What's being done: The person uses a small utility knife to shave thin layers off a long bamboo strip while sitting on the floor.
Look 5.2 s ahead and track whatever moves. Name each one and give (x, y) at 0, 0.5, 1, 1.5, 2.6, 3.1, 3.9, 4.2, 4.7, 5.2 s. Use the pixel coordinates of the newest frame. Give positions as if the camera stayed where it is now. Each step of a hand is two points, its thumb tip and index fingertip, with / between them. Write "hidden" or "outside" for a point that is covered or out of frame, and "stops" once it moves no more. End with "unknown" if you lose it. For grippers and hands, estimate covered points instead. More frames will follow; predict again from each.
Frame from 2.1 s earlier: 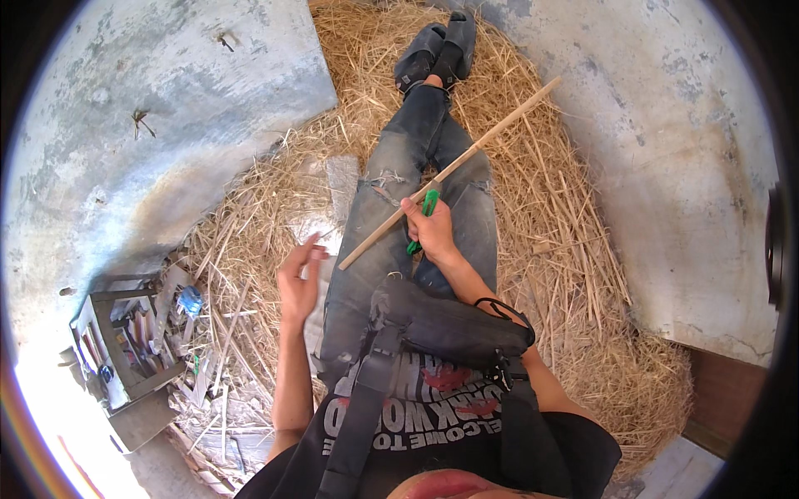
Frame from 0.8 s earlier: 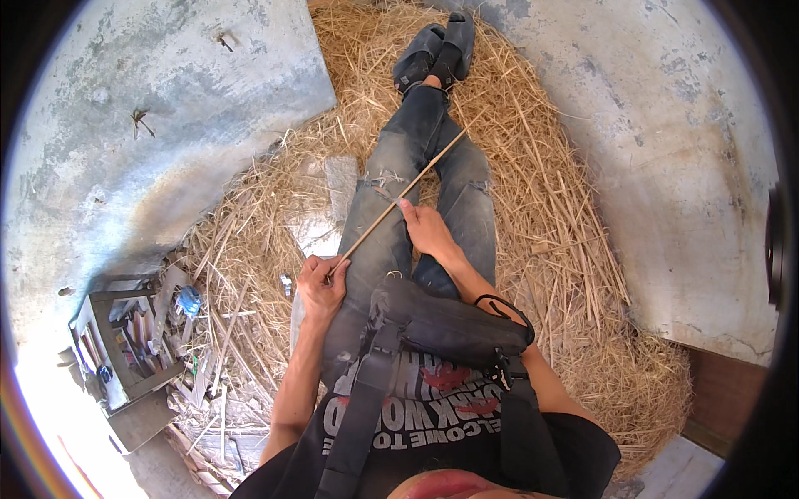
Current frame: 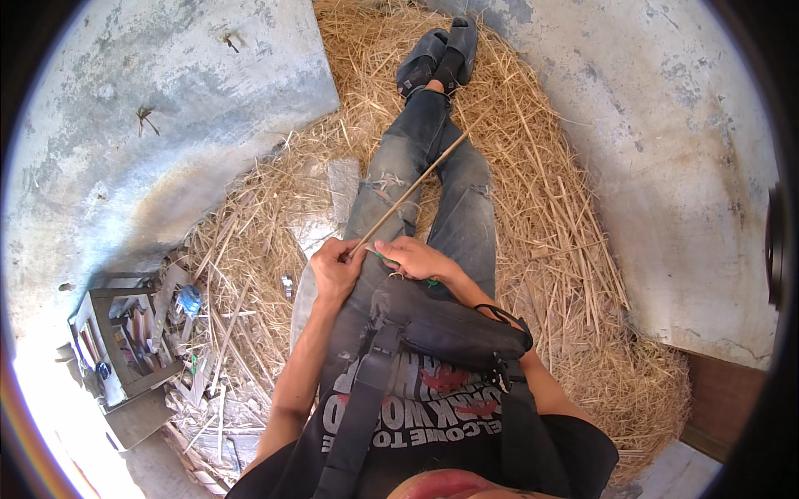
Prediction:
long bamboo strip: (417, 183) (449, 189) (467, 188) (462, 185) (399, 187) (393, 208) (413, 181) (442, 161) (438, 119) (371, 90)
green utility knife: (402, 264) (419, 232) (434, 221) (428, 224) hidden hidden hidden (423, 225) (416, 222) (398, 243)
left hand: (365, 245)/(358, 239) (377, 257)/(369, 248) (303, 246)/(304, 245) (376, 269)/(373, 244) (337, 277)/(329, 281) (317, 294)/(310, 297) (369, 242)/(359, 246) (371, 259)/(360, 263) (391, 250)/(390, 237) (372, 194)/(389, 174)
right hand: (378, 240)/(396, 272) (403, 212)/(401, 224) (423, 201)/(419, 215) (415, 204)/(412, 217) (412, 200)/(414, 218) (411, 197)/(414, 220) (380, 230)/(391, 249) (411, 202)/(402, 214) (392, 221)/(399, 219) (383, 250)/(387, 234)

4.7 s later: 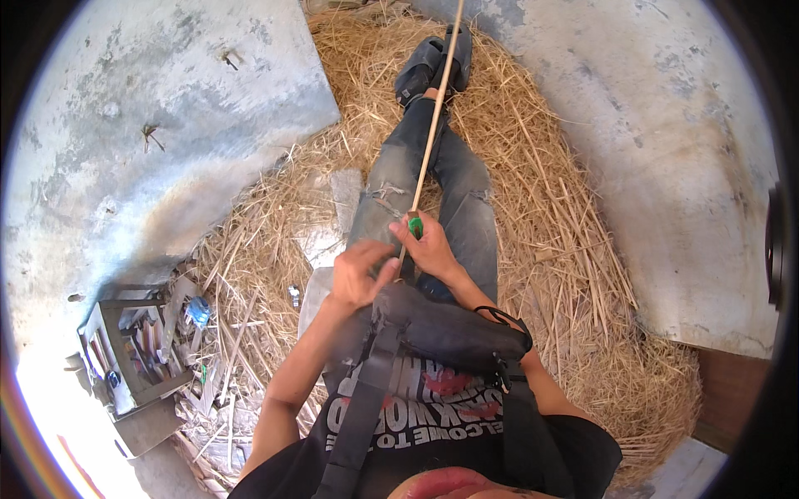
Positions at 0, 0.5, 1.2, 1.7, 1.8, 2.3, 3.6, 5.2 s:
long bamboo strip: (433, 127) (366, 102) (369, 253) (359, 263) (350, 272) (303, 317) (305, 306) (358, 256)
green utility knife: (416, 230) (399, 251) (422, 216) (392, 254) (397, 247) (432, 220) (403, 239) (391, 236)
left hand: (391, 258)/(390, 245) (368, 203)/(382, 184) (357, 267)/(352, 264) (356, 276)/(354, 267) (345, 285)/(344, 276) (290, 335)/(292, 326) (294, 320)/(294, 314) (354, 264)/(347, 272)
right hand: (392, 229)/(399, 227) (384, 258)/(388, 242) (416, 219)/(422, 225) (381, 252)/(393, 253) (385, 249)/(397, 250) (421, 217)/(428, 226) (392, 235)/(404, 242) (388, 233)/(395, 244)

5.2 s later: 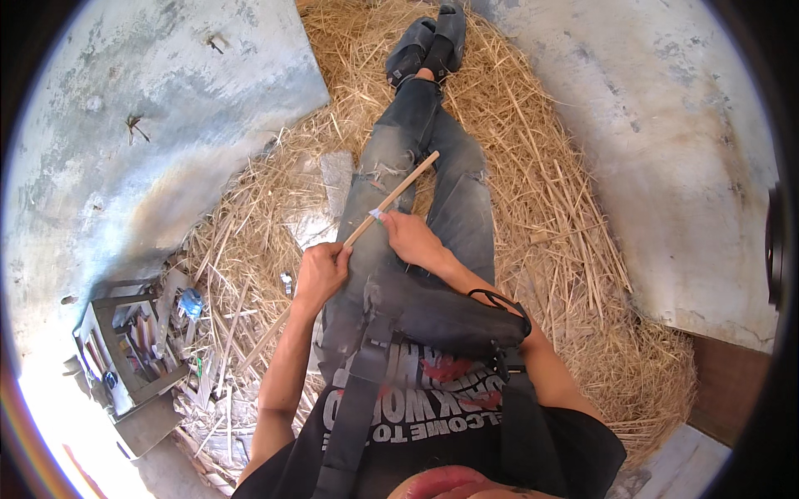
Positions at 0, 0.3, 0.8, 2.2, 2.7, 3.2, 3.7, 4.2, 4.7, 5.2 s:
long bamboo strip: (351, 240) (350, 239) (336, 254) (372, 225) (367, 226) (368, 227) (368, 224) stops
green utility knife: (385, 218) (371, 230) (396, 206) (383, 229) (395, 214) (392, 213) (404, 217) (402, 238) stops
left hand: (347, 249)/(340, 257) (350, 247)/(343, 251) (303, 297)/(300, 289) (346, 259)/(342, 255) (346, 260)/(343, 250) (346, 261)/(346, 247) (346, 257)/(346, 246) (353, 256)/(352, 246) stops
right hand: (382, 215)/(388, 226) (372, 227)/(382, 237) (399, 201)/(401, 211) (381, 220)/(384, 228) (372, 218)/(391, 225) (370, 224)/(378, 223) (393, 204)/(404, 218) (384, 213)/(392, 230) (395, 209)/(402, 241) (390, 215)/(409, 247)

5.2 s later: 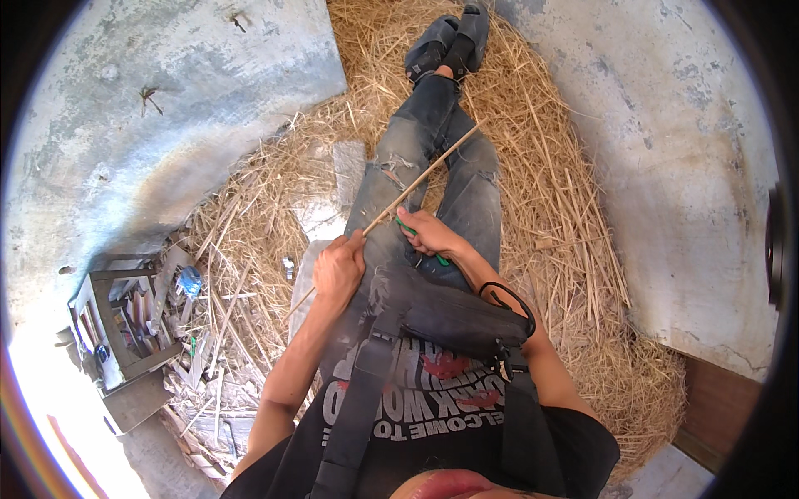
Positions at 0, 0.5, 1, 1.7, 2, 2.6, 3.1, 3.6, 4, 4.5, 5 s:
long bamboo strip: (383, 215) (384, 215) (383, 213) (386, 213) (383, 214) (385, 213) (383, 210) (390, 201) (384, 209) (402, 194) (403, 197)
left hand: (360, 243)/(360, 236) (364, 241)/(362, 237) (362, 240)/(361, 234) (363, 241)/(364, 234) (364, 241)/(365, 232) (367, 240)/(366, 233) (367, 235)/(358, 229) (331, 272)/(330, 261) (333, 275)/(332, 268) (345, 263)/(343, 259) (345, 269)/(343, 259)
right hand: (400, 208)/(416, 241) (398, 206)/(408, 239) (394, 206)/(404, 232) (403, 206)/(411, 239) (397, 207)/(409, 232) (391, 215)/(403, 236) (400, 202)/(406, 225) (401, 205)/(408, 226) (400, 204)/(404, 221) (393, 210)/(400, 228) (406, 200)/(407, 217)

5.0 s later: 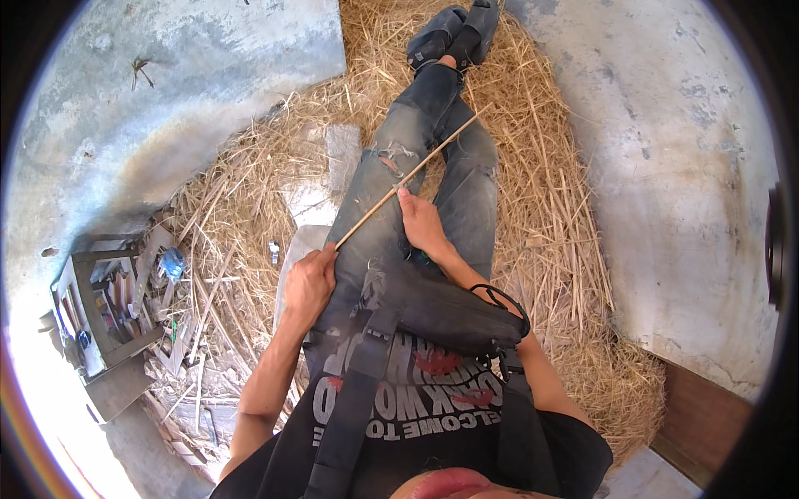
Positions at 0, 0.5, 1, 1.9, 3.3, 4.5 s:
long bamboo strip: (398, 186) (402, 183) (408, 173) (412, 170) (415, 156) (477, 160)
left hand: (334, 258)/(333, 248) (340, 248)/(340, 240) (340, 245)/(337, 238) (343, 241)/(341, 234) (349, 232)/(344, 232) (341, 205)/(347, 199)
right hand: (400, 189)/(399, 207) (408, 184)/(402, 199) (413, 178)/(408, 197) (393, 194)/(396, 212) (377, 219)/(389, 232) (454, 156)/(447, 170)

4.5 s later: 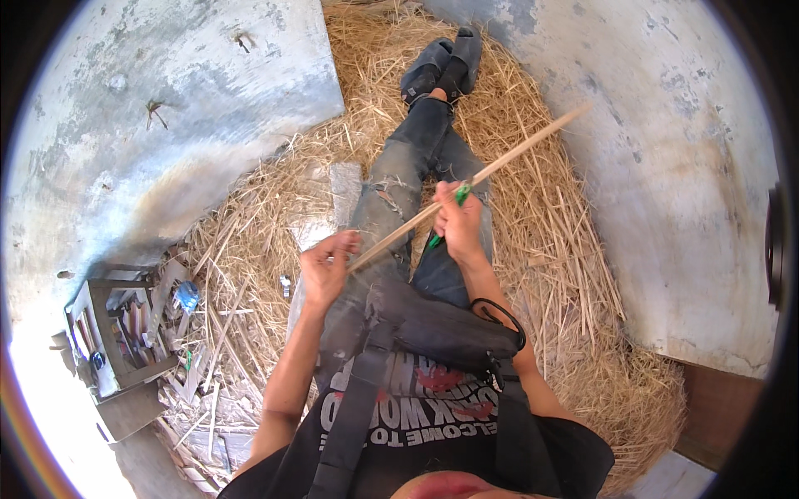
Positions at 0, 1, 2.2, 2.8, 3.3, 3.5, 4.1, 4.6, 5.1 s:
long bamboo strip: (466, 186) (446, 170) (417, 186) (464, 165) (461, 159) (460, 155) (497, 178) (340, 250) (384, 220)
green utility knife: (452, 208) (446, 186) (389, 238) (440, 218) (428, 218) (427, 217) (501, 183) (399, 241) (415, 206)
left hand: (344, 236)/(350, 231) (363, 250)/(361, 252) (359, 254)/(353, 262) (379, 256)/(379, 264) (402, 237)/(403, 229) (389, 241)/(395, 231) (257, 261)/(246, 251) (341, 248)/(324, 217) (350, 265)/(347, 263)
right hand: (444, 185)/(439, 198) (429, 171)/(431, 176) (379, 237)/(396, 250) (418, 206)/(414, 210) (412, 202)/(418, 221) (408, 202)/(418, 223) (483, 162)/(493, 186) (399, 257)/(409, 237) (409, 213)/(417, 211)

